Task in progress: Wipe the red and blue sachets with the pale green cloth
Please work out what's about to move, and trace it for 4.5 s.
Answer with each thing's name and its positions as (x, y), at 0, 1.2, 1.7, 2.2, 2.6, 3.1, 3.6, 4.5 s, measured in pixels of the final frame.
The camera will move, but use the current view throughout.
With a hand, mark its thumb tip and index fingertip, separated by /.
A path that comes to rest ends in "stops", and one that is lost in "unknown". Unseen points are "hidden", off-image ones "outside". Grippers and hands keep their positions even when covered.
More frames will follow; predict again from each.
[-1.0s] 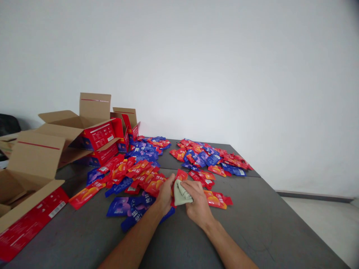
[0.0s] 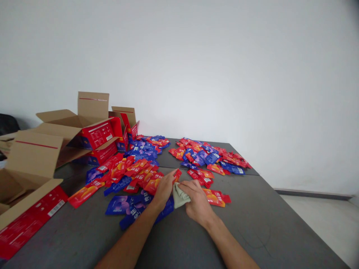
pale green cloth: (180, 196) (213, 179) (203, 179) (187, 186) (181, 192) (178, 194) (189, 184) (192, 179)
red sachet: (176, 179) (164, 183) (164, 183) hidden hidden hidden hidden hidden
red sachet: (216, 197) (216, 197) (200, 193) (182, 190) (186, 179) (181, 177) (174, 178) (187, 192)
left hand: (175, 175)/(178, 170) (203, 207)/(208, 200) (197, 200)/(199, 194) (184, 177)/(188, 177) (181, 175)/(186, 176) (178, 172)/(183, 173) (176, 178)/(175, 169) (186, 179)/(191, 176)
right hand: (190, 199)/(175, 185) (222, 186)/(213, 175) (210, 184)/(201, 173) (195, 190)/(186, 176) (191, 196)/(179, 182) (188, 197)/(176, 183) (191, 183)/(190, 174) (198, 185)/(192, 173)

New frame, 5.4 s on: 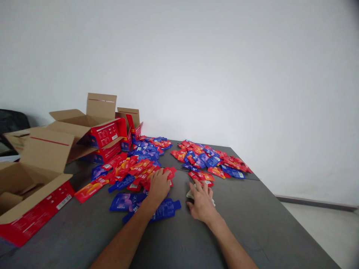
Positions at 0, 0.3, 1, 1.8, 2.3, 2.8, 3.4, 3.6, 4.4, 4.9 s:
pale green cloth: (191, 195) (204, 197) (204, 197) (204, 197) (204, 197) (204, 197) (205, 195) (206, 193) (200, 178) (187, 180)
red sachet: hidden hidden hidden hidden hidden hidden hidden hidden (192, 177) (180, 188)
heap of red and blue sachets: (137, 186) (140, 189) (139, 178) (132, 167) (133, 166) (131, 171) stops
left hand: (170, 180)/(172, 173) (162, 201)/(162, 178) (146, 192)/(149, 177) (144, 170)/(141, 157) (155, 178)/(157, 165) (177, 187)/(178, 175) (201, 184)/(205, 176) (200, 184)/(202, 179) (185, 183)/(189, 179) (181, 185)/(185, 176)
right hand: (190, 201)/(188, 184) (171, 222)/(169, 186) (153, 196)/(160, 170) (148, 172)/(152, 157) (157, 179)/(158, 163) (184, 194)/(186, 183) (204, 205)/(208, 185) (210, 203)/(209, 186) (202, 182)/(202, 174) (192, 189)/(187, 172)

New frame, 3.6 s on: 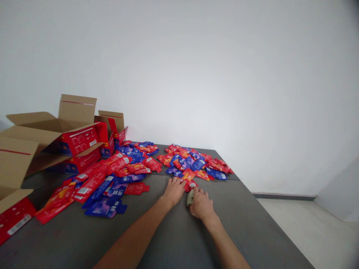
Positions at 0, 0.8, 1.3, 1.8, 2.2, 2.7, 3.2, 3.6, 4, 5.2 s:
pale green cloth: (191, 197) (185, 182) (172, 185) (159, 202) (163, 196) (171, 191) (162, 199) (171, 190) (159, 205) hidden
red sachet: hidden (177, 182) (163, 194) (163, 183) (162, 187) (157, 185) (164, 186) (162, 195) (163, 185) (141, 189)
left hand: (185, 188)/(187, 183) (169, 188)/(174, 184) (165, 190)/(169, 181) (160, 178)/(165, 181) (160, 179)/(165, 178) (157, 182)/(156, 174) (160, 180)/(165, 177) (164, 188)/(167, 180) (161, 183)/(163, 177) (173, 177)/(177, 171)
right hand: (194, 207)/(194, 190) (186, 186)/(187, 178) (176, 194)/(172, 177) (167, 206)/(153, 193) (171, 201)/(159, 186) (174, 194)/(170, 181) (168, 202)/(157, 189) (177, 197)/(167, 182) (166, 210)/(151, 196) unknown

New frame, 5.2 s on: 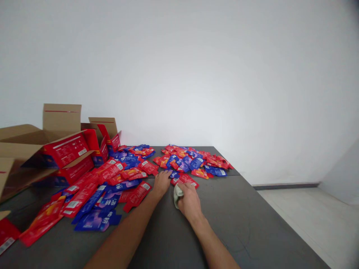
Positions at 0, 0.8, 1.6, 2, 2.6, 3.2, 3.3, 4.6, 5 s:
pale green cloth: hidden (173, 196) (163, 196) (160, 199) (157, 204) (156, 204) (157, 204) (187, 187) (189, 186)
blue sachet: (173, 176) (155, 192) (158, 202) (156, 197) (153, 191) (154, 191) (156, 191) (132, 200) (135, 197)
left hand: (170, 178)/(173, 172) (158, 188)/(159, 185) (157, 210)/(165, 187) (152, 209)/(161, 186) (152, 191)/(153, 186) (152, 185)/(157, 185) (152, 185)/(159, 187) (151, 194)/(156, 187) (180, 193)/(185, 183)

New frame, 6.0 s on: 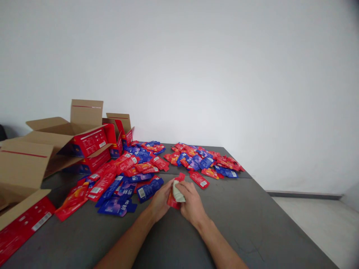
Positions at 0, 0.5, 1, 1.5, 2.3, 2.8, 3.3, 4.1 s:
pale green cloth: (178, 192) (181, 189) (174, 195) (173, 195) (178, 191) (170, 203) (183, 192) (208, 182)
red sachet: (174, 192) (172, 196) (167, 184) (168, 180) (171, 194) (169, 184) (148, 175) (147, 183)
left hand: (174, 181)/(180, 180) (170, 180)/(179, 181) (167, 185)/(170, 174) (171, 184)/(171, 179) (171, 182)/(177, 181) (168, 180)/(171, 179) (154, 179)/(158, 175) (202, 186)/(204, 179)
right hand: (184, 198)/(174, 185) (187, 196)/(177, 183) (180, 201)/(170, 188) (175, 198)/(171, 186) (183, 197)/(174, 183) (178, 210)/(164, 197) (190, 200)/(179, 187) (213, 188)/(207, 182)

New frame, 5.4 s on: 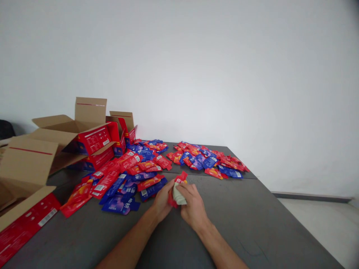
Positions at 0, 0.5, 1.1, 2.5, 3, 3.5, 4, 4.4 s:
pale green cloth: (179, 194) (173, 203) (182, 192) (189, 189) (201, 183) (209, 181) (208, 181) (204, 183)
red sachet: (178, 185) (176, 181) (173, 181) (155, 176) (146, 185) stops
bunch of blue and red sachets: hidden hidden hidden (183, 158) (183, 158) (190, 161) (186, 175) (191, 194)
left hand: (176, 179)/(180, 181) (173, 178)/(178, 179) (174, 183)/(174, 174) (155, 180)/(157, 172) (186, 173)/(185, 163) (203, 165)/(196, 156) (199, 184)/(194, 172) (196, 206)/(188, 178)
right hand: (186, 201)/(175, 187) (180, 208)/(166, 196) (186, 197)/(177, 186) (196, 198)/(185, 185) (204, 189)/(199, 178) (212, 186)/(208, 176) (209, 185)/(205, 177) (205, 186)/(201, 178)

